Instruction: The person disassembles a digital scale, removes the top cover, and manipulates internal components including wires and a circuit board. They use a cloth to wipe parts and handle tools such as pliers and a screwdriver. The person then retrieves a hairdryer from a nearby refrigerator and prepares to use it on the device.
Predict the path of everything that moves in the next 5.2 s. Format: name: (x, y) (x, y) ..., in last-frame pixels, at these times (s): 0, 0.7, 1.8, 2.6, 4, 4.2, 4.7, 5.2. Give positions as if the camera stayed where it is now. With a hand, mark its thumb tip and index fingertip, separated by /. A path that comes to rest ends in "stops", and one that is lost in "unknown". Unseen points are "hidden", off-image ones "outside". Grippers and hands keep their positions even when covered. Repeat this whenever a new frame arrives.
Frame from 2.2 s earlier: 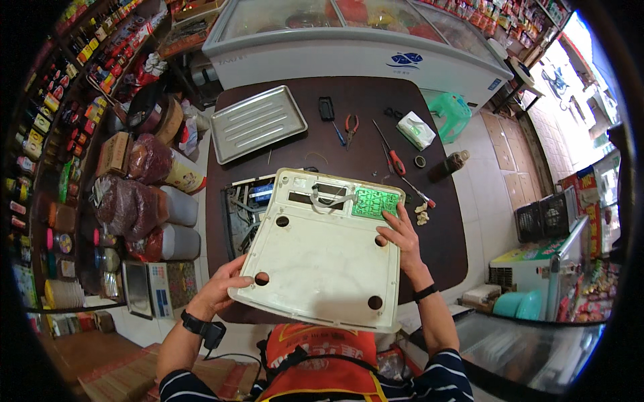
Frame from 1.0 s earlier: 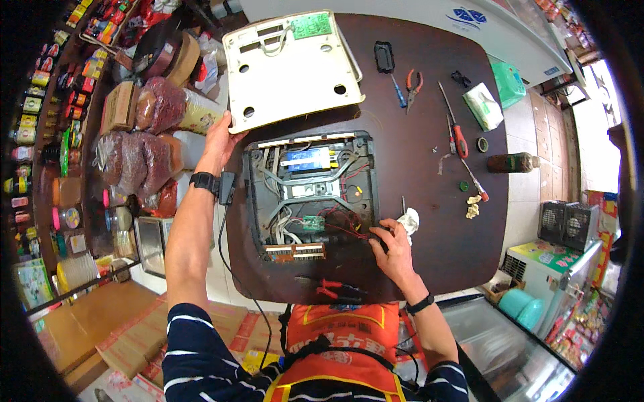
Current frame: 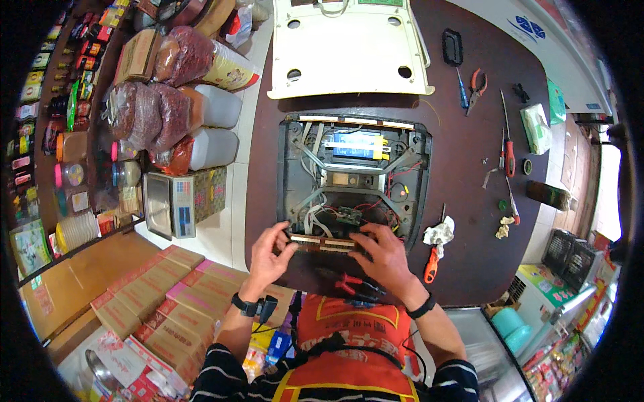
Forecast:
dark scale base with electronics: (353, 185) (355, 191) (381, 201) (384, 205) (364, 201) (363, 196) (352, 197) (358, 198)
crumpled white wipe: (439, 233) (439, 233) (439, 233) (439, 233) (439, 233) (441, 230) (463, 262) (463, 262)
clear screwdriver with red cap: (513, 206) (513, 206) (513, 206) (513, 206) (513, 206) (513, 206) (511, 205) (533, 220)
left hand: (292, 243)/(286, 225) (283, 218)/(284, 208) (333, 285)/(348, 278) (409, 279)/(425, 268) (424, 253)/(440, 247) (430, 231)/(434, 225) (507, 213)/(508, 208) (516, 219)/(536, 207)
right hand: (359, 252)/(360, 236) (415, 205)/(406, 201) (432, 216)/(427, 213) (428, 205)/(429, 197) (396, 226)/(390, 212) (382, 227)/(382, 212) (367, 233)/(364, 219) (379, 226)/(380, 209)

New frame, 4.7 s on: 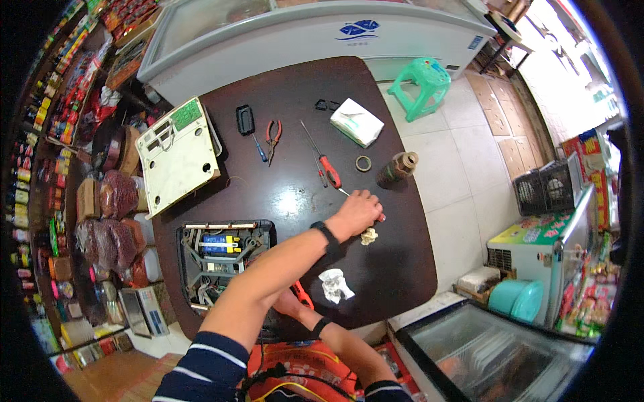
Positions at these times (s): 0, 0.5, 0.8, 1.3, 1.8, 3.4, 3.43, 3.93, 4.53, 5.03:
dark scale base with electronics: (223, 266) (226, 266) (238, 273) (257, 281) (256, 282) (270, 284) stops
clear screwdriver with red cap: (368, 209) (350, 216) (173, 256) (219, 238) (213, 242) hidden hidden hidden (198, 255) (199, 256)
left hand: (371, 218)/(371, 213) (335, 226)/(349, 201) (183, 258)/(173, 246) (220, 238)/(213, 226) (218, 245)/(212, 237) (196, 257)/(192, 253) (195, 257)/(190, 253) (201, 261)/(198, 256) (203, 256)/(197, 252) (201, 262)/(197, 256)
right hand: (259, 290)/(255, 281) (262, 281)/(262, 268) (274, 275)/(275, 274) (289, 293)/(291, 290) (288, 296)/(292, 289) (306, 296)/(307, 290) stops

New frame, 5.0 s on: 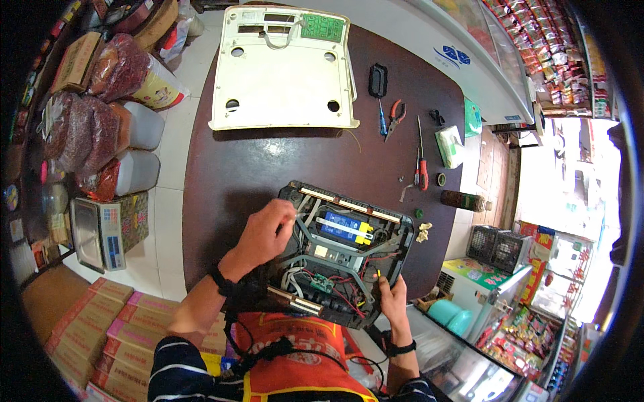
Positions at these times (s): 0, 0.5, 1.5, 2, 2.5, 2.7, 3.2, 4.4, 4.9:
dark scale base with electronics: (337, 255) (338, 255) (336, 252) (334, 253) (335, 250) stops
clear screwdriver with red cap: (299, 215) (293, 205) (281, 184) (274, 233) (268, 283) hidden hidden (270, 280) hidden
left hand: (289, 221)/(292, 213) (289, 221)/(292, 217) (273, 183)/(273, 180) (265, 187)/(266, 187) (261, 286)/(263, 279) (271, 292)/(274, 287) (268, 287)/(269, 284) (264, 282)/(265, 277) (271, 287)/(272, 281)
right hand: (382, 277)/(380, 270) (383, 277)/(381, 270) (381, 272)/(379, 266) (380, 271)/(378, 264) (382, 263)/(379, 260) (383, 261)/(379, 258) (384, 260)/(382, 256) (378, 254)/(376, 249) (383, 259)/(380, 255)

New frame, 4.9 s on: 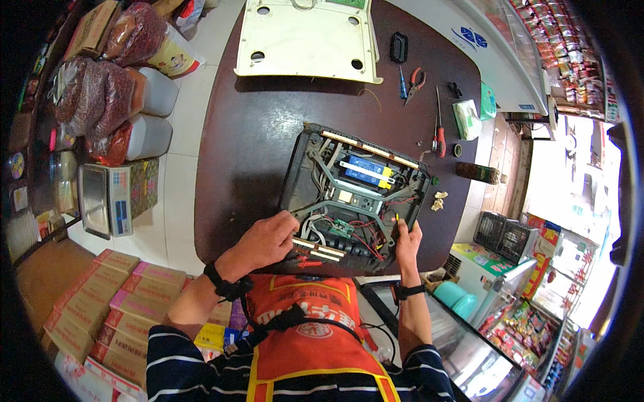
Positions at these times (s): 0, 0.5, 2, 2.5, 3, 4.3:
dark scale base with electronics: (353, 201) (352, 202) (349, 196) (338, 171) (344, 179) (344, 179)
clear screwdriver with red cap: hidden hidden hidden (256, 242) (323, 259) (401, 213)
left hand: (288, 236)/(290, 229) (282, 235)/(281, 228) (281, 235)/(283, 229) (255, 240)/(248, 226) (307, 266)/(310, 261) (329, 283)/(329, 273)
right hand: (401, 219)/(397, 216) (400, 217)/(396, 215) (399, 208)/(394, 207) (386, 186)/(383, 184) (345, 262)/(352, 241) (401, 235)/(407, 218)

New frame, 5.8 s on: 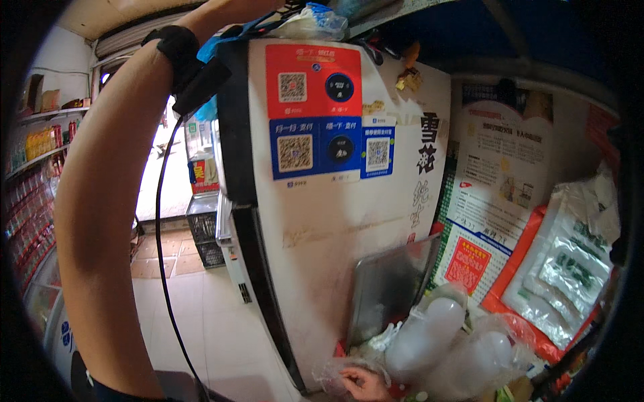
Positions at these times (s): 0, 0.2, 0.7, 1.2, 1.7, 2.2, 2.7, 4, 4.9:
blue handheld vacuum with black cord: hidden outside outside (187, 16) (125, 47) (131, 346) hidden hidden hidden
left hand: (279, 5)/outside (297, 11)/outside (312, 11)/(306, 4) outside (105, 23)/(104, 16) unknown
right hand: (342, 375)/(338, 368) (337, 368)/(333, 362) (334, 352)/(332, 347) (329, 357)/(326, 352) (295, 374)/(292, 369) outside/(165, 389) unknown

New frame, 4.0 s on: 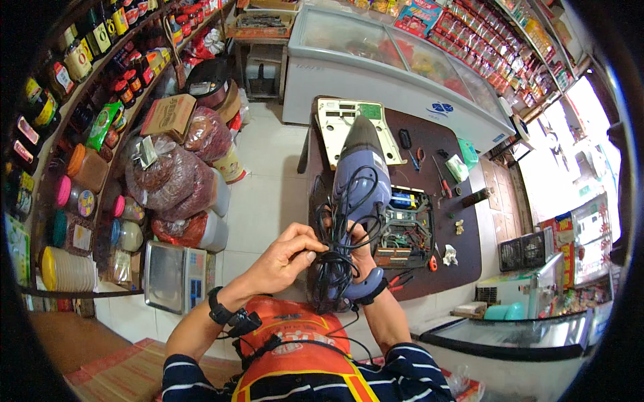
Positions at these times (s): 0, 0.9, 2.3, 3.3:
blue handheld vacuum with black cord: (361, 183) (319, 134) (381, 128) (404, 130)
left hand: (311, 256)/(323, 250) (249, 188)/(251, 176) (306, 166)/(322, 157) (265, 133)/(271, 136)
right hand: (350, 223)/(329, 220) (291, 174)/(283, 161) (342, 132)/(356, 135) (357, 128)/(382, 134)

